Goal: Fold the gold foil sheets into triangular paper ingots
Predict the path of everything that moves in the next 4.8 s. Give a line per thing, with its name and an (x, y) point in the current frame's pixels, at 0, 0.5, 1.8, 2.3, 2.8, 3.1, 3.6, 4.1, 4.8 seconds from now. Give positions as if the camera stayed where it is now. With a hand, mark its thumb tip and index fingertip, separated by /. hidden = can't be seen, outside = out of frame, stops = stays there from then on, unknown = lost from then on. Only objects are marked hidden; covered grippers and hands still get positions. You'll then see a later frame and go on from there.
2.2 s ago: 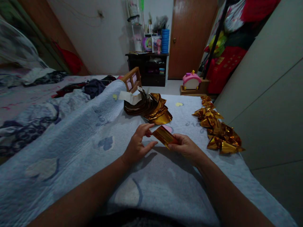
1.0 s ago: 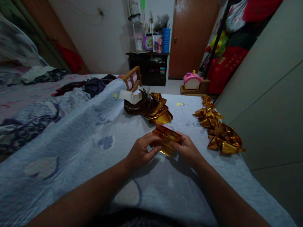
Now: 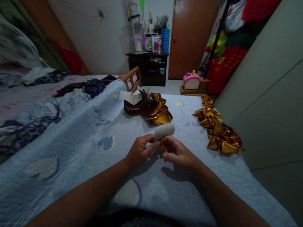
left hand: (161, 143)/(161, 145) (154, 132)/(156, 134) (156, 135)/(159, 134) (159, 139)/(161, 132) (162, 145)/(163, 133) (162, 141)/(162, 135) (160, 139)/(161, 136) stops
right hand: (161, 156)/(160, 147) (172, 138)/(172, 134) (164, 144)/(162, 145) (167, 141)/(170, 141) (168, 139)/(171, 139) (168, 139)/(171, 139) (167, 140)/(173, 126) (169, 138)/(168, 140) (170, 138)/(169, 141)

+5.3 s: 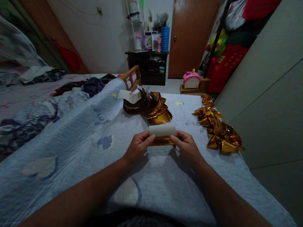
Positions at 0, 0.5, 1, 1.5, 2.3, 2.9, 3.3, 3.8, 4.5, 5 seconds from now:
gold foil sheet with white backing: (162, 134) (162, 134) (163, 134) (162, 134) (162, 135) (163, 135) (162, 135) (162, 141) (163, 137) (163, 142)
left hand: (158, 136)/(161, 135) (157, 135)/(161, 137) (160, 142)/(161, 135) (157, 139)/(157, 140) (155, 141)/(152, 145) (154, 139)/(152, 142) (156, 135)/(155, 137) (155, 140)/(152, 144) (157, 138)/(153, 135) (156, 141)/(158, 141)
right hand: (169, 136)/(169, 139) (169, 136)/(169, 141) (169, 135)/(167, 137) (167, 137)/(166, 139) (166, 140)/(164, 139) (166, 139)/(164, 139) (167, 139)/(165, 138) (171, 140)/(172, 142) (170, 138)/(172, 131) (171, 141)/(170, 134)

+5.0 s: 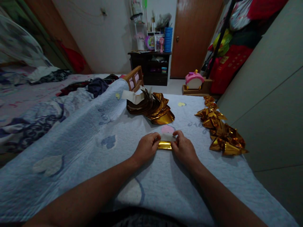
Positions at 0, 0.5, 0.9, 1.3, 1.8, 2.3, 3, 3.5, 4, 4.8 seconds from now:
left hand: (158, 142)/(161, 142) (157, 144)/(162, 141) (157, 146)/(162, 141) (163, 149)/(165, 149) (161, 157)/(164, 154) (154, 161)/(161, 152) (154, 161)/(160, 153) (162, 159)/(161, 154) (165, 155)/(166, 149) (161, 139)/(162, 142)
right hand: (174, 142)/(172, 135) (173, 144)/(168, 142) (173, 145)/(168, 143) (174, 145)/(173, 141) (168, 145)/(166, 149) (162, 147)/(165, 146) (174, 151)/(171, 133) (184, 148)/(177, 136) (175, 149)/(171, 149) (177, 146)/(174, 146)

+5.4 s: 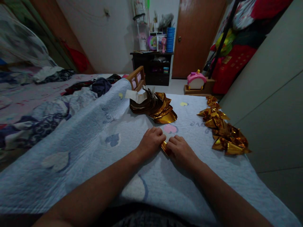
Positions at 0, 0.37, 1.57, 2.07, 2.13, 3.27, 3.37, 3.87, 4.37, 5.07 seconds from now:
left hand: (163, 139)/(163, 141) (156, 148)/(166, 148) (164, 150)/(164, 150) (165, 148)/(163, 151) (165, 148)/(163, 151) (165, 147)/(164, 148) (165, 147)/(164, 148) (164, 148)/(164, 147) (165, 147)/(164, 148) (163, 149)/(165, 128)
right hand: (167, 149)/(166, 151) (171, 151)/(167, 152) (171, 148)/(171, 152) (172, 147)/(172, 151) (172, 147)/(172, 151) (171, 146)/(173, 150) (171, 146)/(173, 149) (167, 147)/(169, 141) (171, 149)/(169, 138) (169, 150)/(170, 129)

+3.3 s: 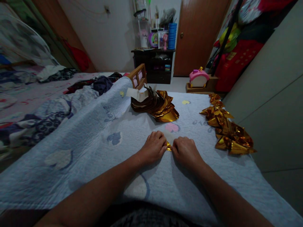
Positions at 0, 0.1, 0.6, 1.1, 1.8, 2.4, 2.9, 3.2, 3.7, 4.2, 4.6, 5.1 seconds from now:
gold foil sheet with white backing: (169, 144) (169, 144) (169, 142) (169, 142) (168, 138) (170, 132) (173, 142) (173, 146) (170, 149) (171, 150) stops
left hand: (167, 146)/(166, 146) (167, 146)/(166, 146) (166, 146)/(166, 146) (166, 146)/(166, 147) (165, 148)/(167, 126) (170, 140)/(166, 127) (172, 145)/(170, 145) (170, 142)/(167, 133) (164, 146)/(170, 144) (168, 145)/(169, 144) (168, 146)/(171, 144) (169, 147)/(172, 143)
right hand: (173, 145)/(175, 149) (173, 145)/(175, 148) (169, 146)/(171, 140) (173, 147)/(171, 137) (171, 149)/(172, 127) (170, 141)/(171, 129) (178, 135)/(177, 127) (174, 139)/(172, 138) (175, 140)/(175, 141) (176, 140)/(174, 142) (176, 142)/(172, 144) (175, 143)/(172, 146)

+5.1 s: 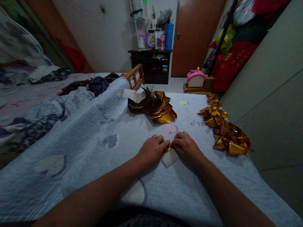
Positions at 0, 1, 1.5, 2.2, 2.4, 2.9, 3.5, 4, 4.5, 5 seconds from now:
left hand: (167, 149)/(170, 144) (167, 150)/(169, 145) (168, 151)/(170, 146) (168, 151)/(170, 148) (168, 151)/(170, 149) (168, 152)/(170, 148) (169, 150)/(171, 146) (166, 146)/(169, 136) (169, 148)/(169, 150) (170, 148)/(172, 142)
right hand: (173, 144)/(171, 147) (171, 146)/(169, 149) (177, 147)/(170, 150) (178, 147)/(170, 148) (179, 148)/(170, 147) (185, 149)/(174, 146) (176, 142)/(176, 143) (175, 142)/(178, 144) (172, 144)/(172, 149) (174, 139)/(175, 144)

